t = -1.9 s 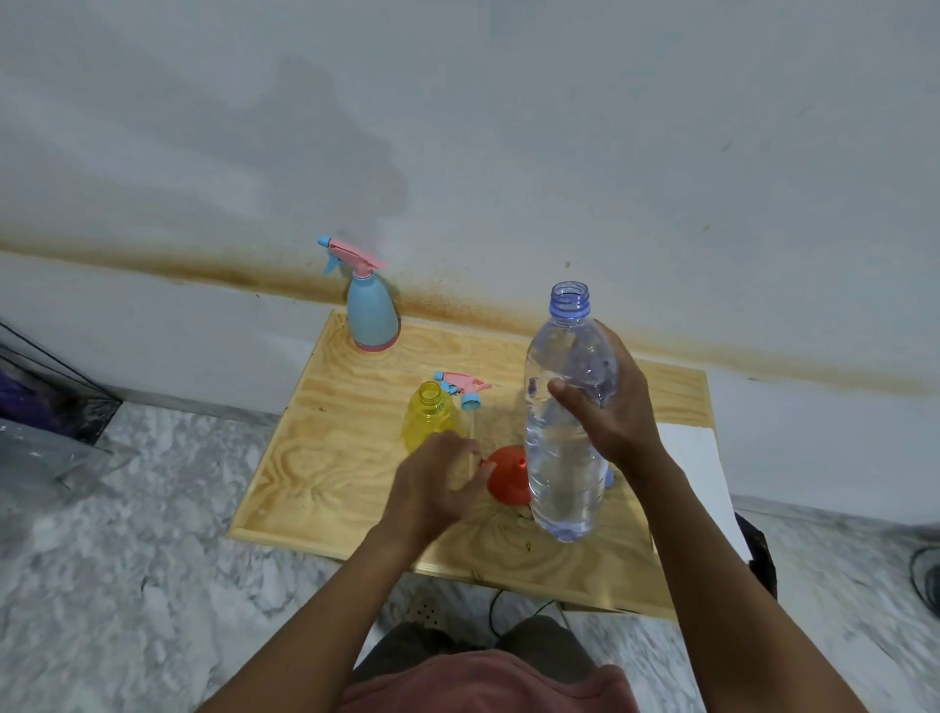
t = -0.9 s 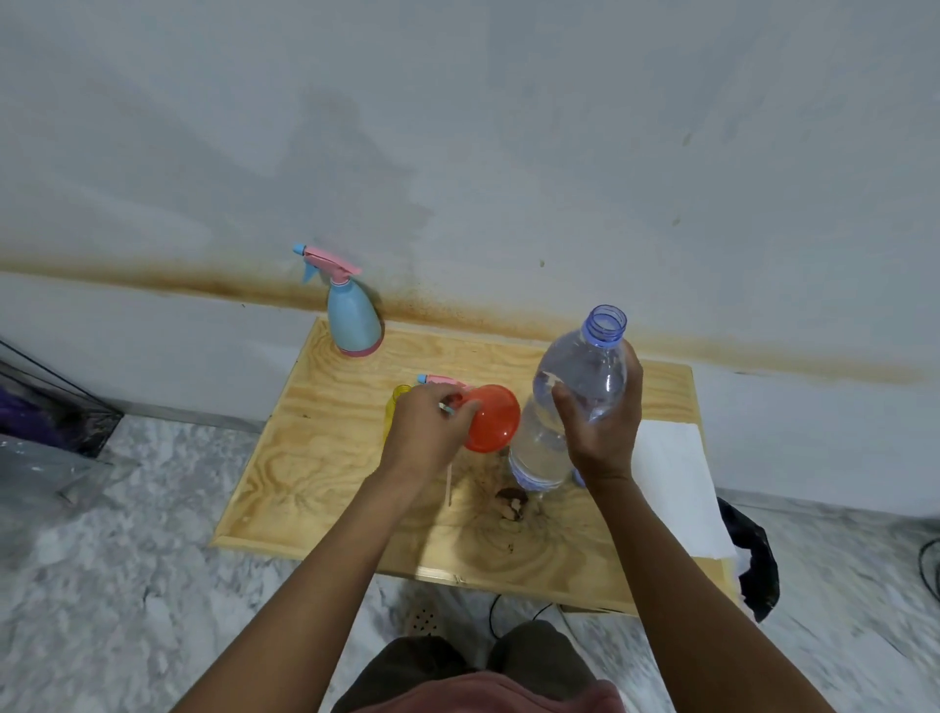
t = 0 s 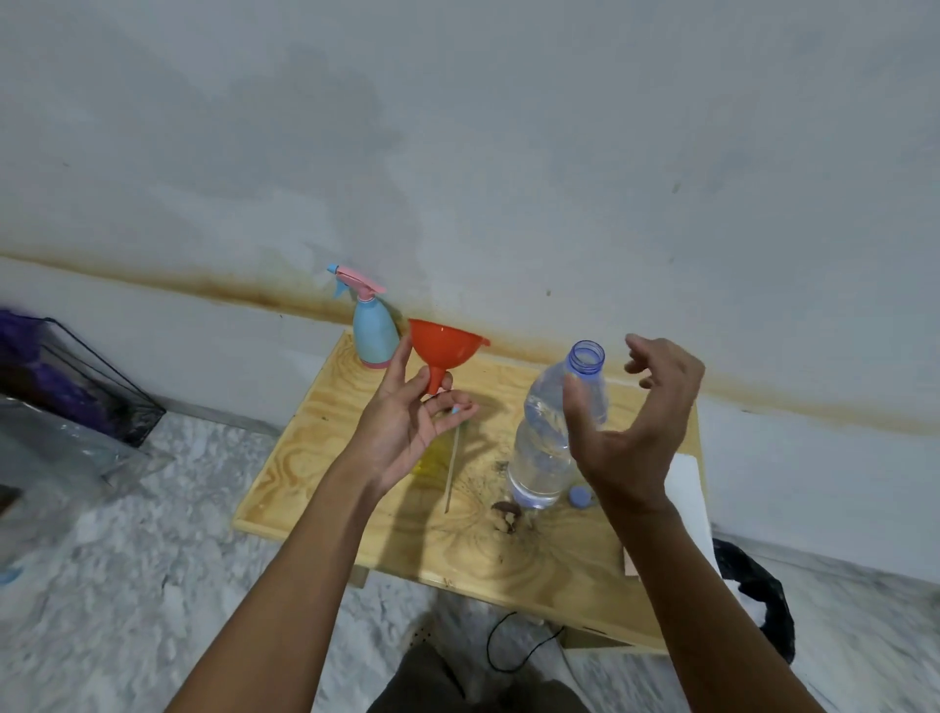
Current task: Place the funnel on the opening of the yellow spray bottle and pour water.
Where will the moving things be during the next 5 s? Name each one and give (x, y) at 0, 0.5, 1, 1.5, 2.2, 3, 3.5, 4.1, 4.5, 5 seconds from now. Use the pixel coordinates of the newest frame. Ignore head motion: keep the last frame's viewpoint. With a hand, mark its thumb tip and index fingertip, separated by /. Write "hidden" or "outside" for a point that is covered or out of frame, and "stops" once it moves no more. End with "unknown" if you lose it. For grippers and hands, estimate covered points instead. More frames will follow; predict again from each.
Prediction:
large clear plastic water bottle: (555, 432) (555, 432) (555, 432) (555, 432) (555, 428) (526, 438) (513, 471) (517, 491) (526, 501) (526, 504)
red plastic funnel: (444, 347) (415, 352) (406, 368) (408, 381) stops
left hand: (433, 371)/(417, 326) (408, 372)/(394, 334) (389, 362)/(398, 360) (390, 381)/(405, 381) (376, 375)/(379, 355) stops
right hand: (577, 370)/(624, 337) (451, 333)/(448, 339) (445, 376)/(438, 359) (439, 380)/(453, 358) (532, 421)/(605, 376) (506, 398)/(526, 345) (468, 415)/(470, 367) (453, 422)/(453, 400) (450, 424)/(451, 407) (448, 424)/(449, 415)

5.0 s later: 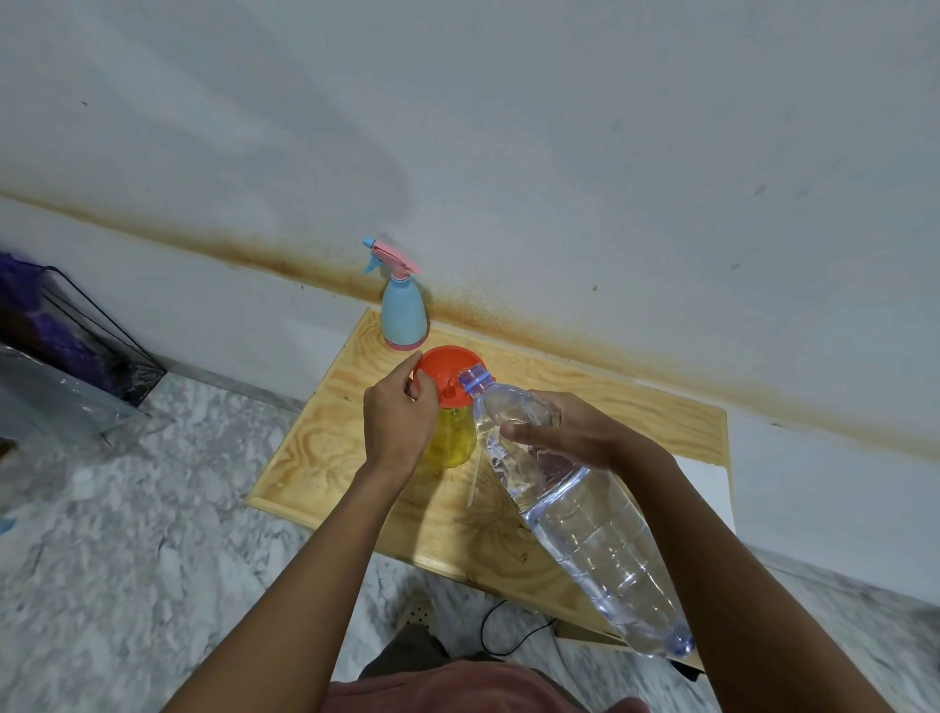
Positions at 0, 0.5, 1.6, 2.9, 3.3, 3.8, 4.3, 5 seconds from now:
large clear plastic water bottle: (576, 513) (580, 515) (580, 515) (598, 403) (598, 366) (605, 374) (610, 365) (610, 365)
red plastic funnel: (448, 376) (448, 377) (447, 375) (452, 376) (452, 375) (453, 375) (450, 377) (485, 378)
left hand: (420, 370)/(424, 345) (421, 370)/(424, 346) (419, 368)/(418, 344) (422, 368)/(424, 345) (422, 367)/(424, 345) (422, 366)/(423, 346) (421, 370)/(420, 349) (456, 417)/(444, 381)
right hand: (500, 424)/(498, 413) (506, 426)/(500, 410) (503, 423)/(502, 412) (593, 363)/(621, 313) (590, 330)/(641, 299) (597, 345)/(659, 317) (491, 384)/(504, 377) (512, 375)/(515, 371)

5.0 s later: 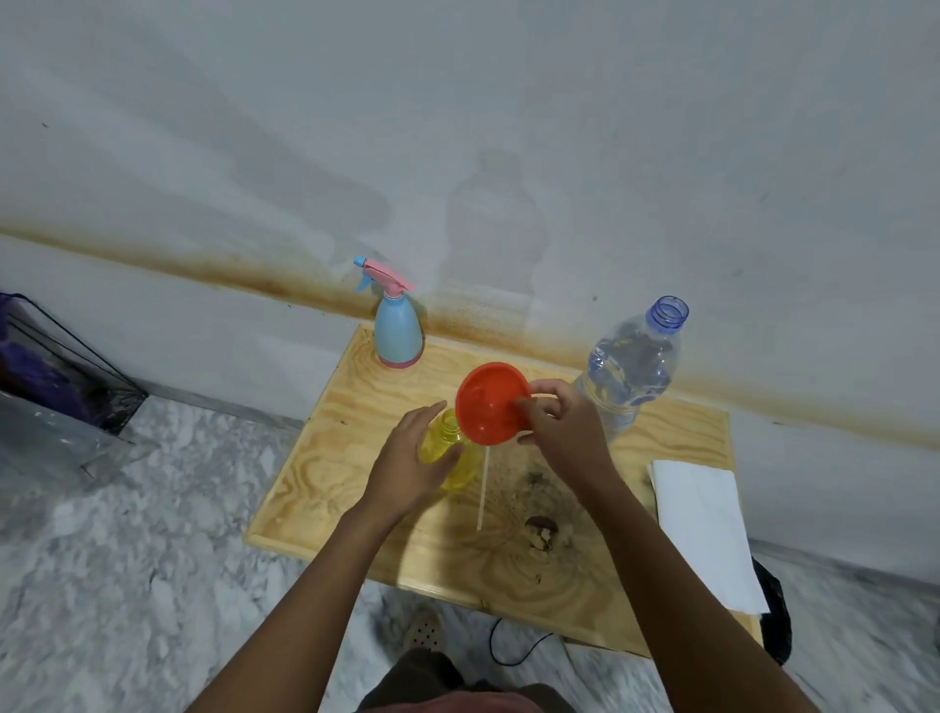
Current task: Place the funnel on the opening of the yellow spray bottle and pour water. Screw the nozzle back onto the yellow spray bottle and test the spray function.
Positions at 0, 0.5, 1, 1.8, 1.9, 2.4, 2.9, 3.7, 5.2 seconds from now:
red plastic funnel: (492, 403) (537, 456) (527, 469) (517, 471) stops
yellow spray bottle: (448, 451) (452, 450) (451, 449) (421, 430) (413, 424) (405, 429) (407, 422) (418, 419) (432, 422)
pink and blue spray nozzle: (487, 413) (487, 413) (487, 413) (479, 397) (474, 366) (516, 242) (430, 311) (430, 316) (434, 320)
left hand: (463, 442)/(447, 403) (464, 442)/(454, 413) (472, 462)/(448, 414) (443, 449)/(426, 406) (437, 444)/(420, 400) (425, 448)/(409, 402) (431, 433)/(413, 391) (452, 406)/(431, 362) (457, 410)/(444, 363)
right hand: (520, 397)/(523, 393) (551, 493)/(553, 490) (549, 491)/(548, 487) (478, 410)/(483, 422) (482, 387)/(481, 402) (505, 271)/(500, 256) (429, 333)/(421, 311) (425, 350)/(423, 330) (419, 356)/(431, 321)

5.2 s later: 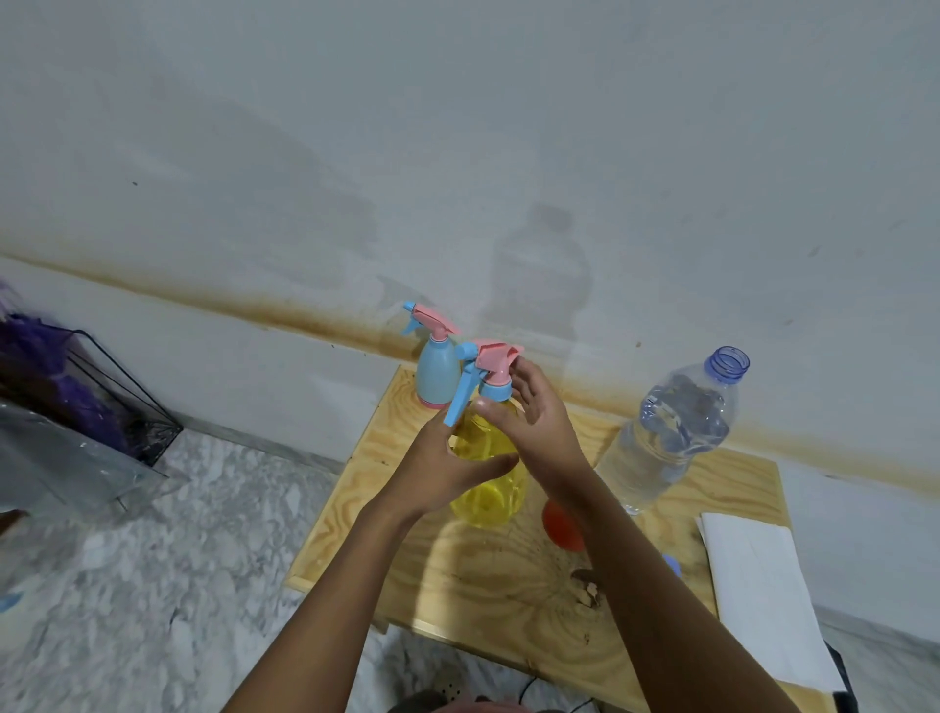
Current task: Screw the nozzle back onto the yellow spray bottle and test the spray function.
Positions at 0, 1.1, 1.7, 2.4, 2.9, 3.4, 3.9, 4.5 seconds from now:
yellow spray bottle: (488, 466) (486, 474) (520, 516) (522, 526) (523, 527) (525, 533) (511, 433) (493, 371)
pink and blue spray nozzle: (491, 365) (491, 368) (483, 401) (467, 419) (469, 417) (473, 419) (503, 359) (497, 331)
left hand: (511, 455)/(497, 407) (517, 478)/(507, 435) (452, 484)/(419, 455) (444, 500)/(405, 473) (444, 500)/(404, 472) (453, 512)/(435, 468) (537, 453)/(512, 407) (514, 388)/(487, 361)
right hand: (478, 400)/(488, 366) (480, 402)/(480, 385) (470, 419)/(456, 402) (458, 438)/(450, 446) (459, 435)/(454, 439) (461, 437)/(449, 436) (486, 382)/(482, 375) (537, 385)/(536, 373)

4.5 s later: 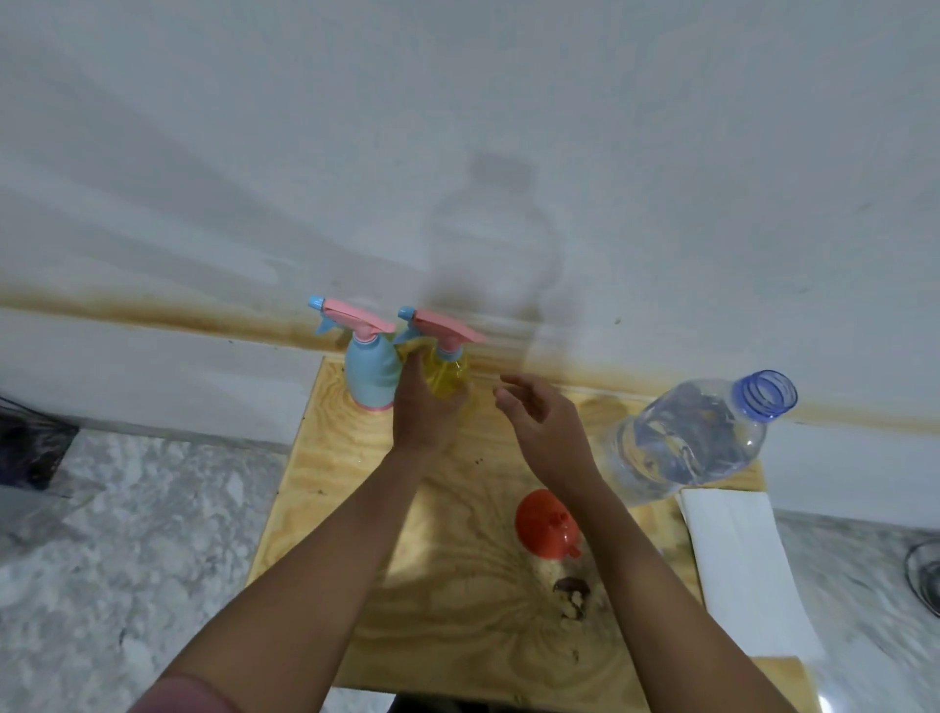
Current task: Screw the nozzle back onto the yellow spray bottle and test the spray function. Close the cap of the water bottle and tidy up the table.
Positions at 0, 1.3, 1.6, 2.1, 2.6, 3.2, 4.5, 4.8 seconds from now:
large clear plastic water bottle: (690, 438) (690, 438) (690, 438) (701, 479) (699, 484) (700, 483) (693, 473) (684, 464)
red plastic funnel: (548, 523) (569, 534) (571, 547) (571, 547) (571, 547) (571, 547) (571, 547) (564, 539)
blue bottle cap: hidden (656, 554) (740, 492) (812, 392) (785, 392) (770, 387) (746, 384) (729, 377)
left hand: (469, 384)/(433, 350) (566, 524)/(561, 499) (712, 497)/(636, 409) (778, 440)/(744, 381) (770, 440)/(741, 394) (776, 439)/(733, 374) (710, 481)/(627, 380) (596, 560)/(572, 526)
right hand: (500, 393)/(497, 375) (648, 552)/(645, 535) (723, 501)/(727, 467) (790, 400)/(774, 348) (764, 409)/(751, 347) (765, 399)/(733, 348) (818, 427)/(765, 380) (673, 478)/(707, 401)

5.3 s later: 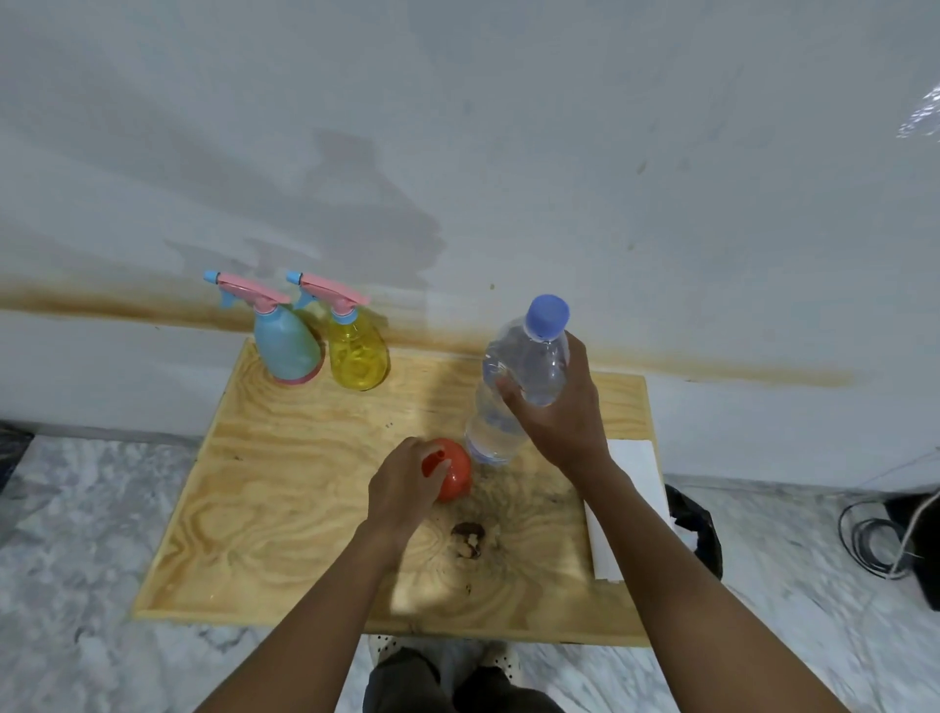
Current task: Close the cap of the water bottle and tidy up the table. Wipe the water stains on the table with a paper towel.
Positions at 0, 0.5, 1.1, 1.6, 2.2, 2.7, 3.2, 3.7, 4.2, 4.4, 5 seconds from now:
large clear plastic water bottle: (515, 385) (521, 324) (514, 309) stops
red plastic funnel: (446, 469) (432, 380) stops
blue bottle cap: (546, 316) (555, 245) (543, 233) stops
white paper towel: (627, 507) (627, 507) (627, 507) (627, 507) (627, 507) (627, 507) (627, 507) (619, 503) (664, 491) (680, 479) (710, 433)
left hand: (445, 454)/(444, 442) (428, 366)/(425, 354) (431, 361)/(423, 346) (510, 490)/(480, 455) (550, 532)/(511, 475) (551, 533)/(512, 474) (552, 532)/(522, 482) (605, 540)/(594, 498) (611, 545)/(594, 498) (614, 544)/(592, 500) (598, 499)/(604, 500)
right hand: (499, 378)/(541, 337) (506, 308)/(547, 278) (495, 290)/(541, 261) (590, 418)/(603, 396) (621, 512)/(639, 495) (640, 503)/(633, 505) (635, 505)/(631, 505) (645, 501)/(637, 507) (723, 476)/(715, 479) (742, 463)/(732, 464) (725, 419)/(715, 421)

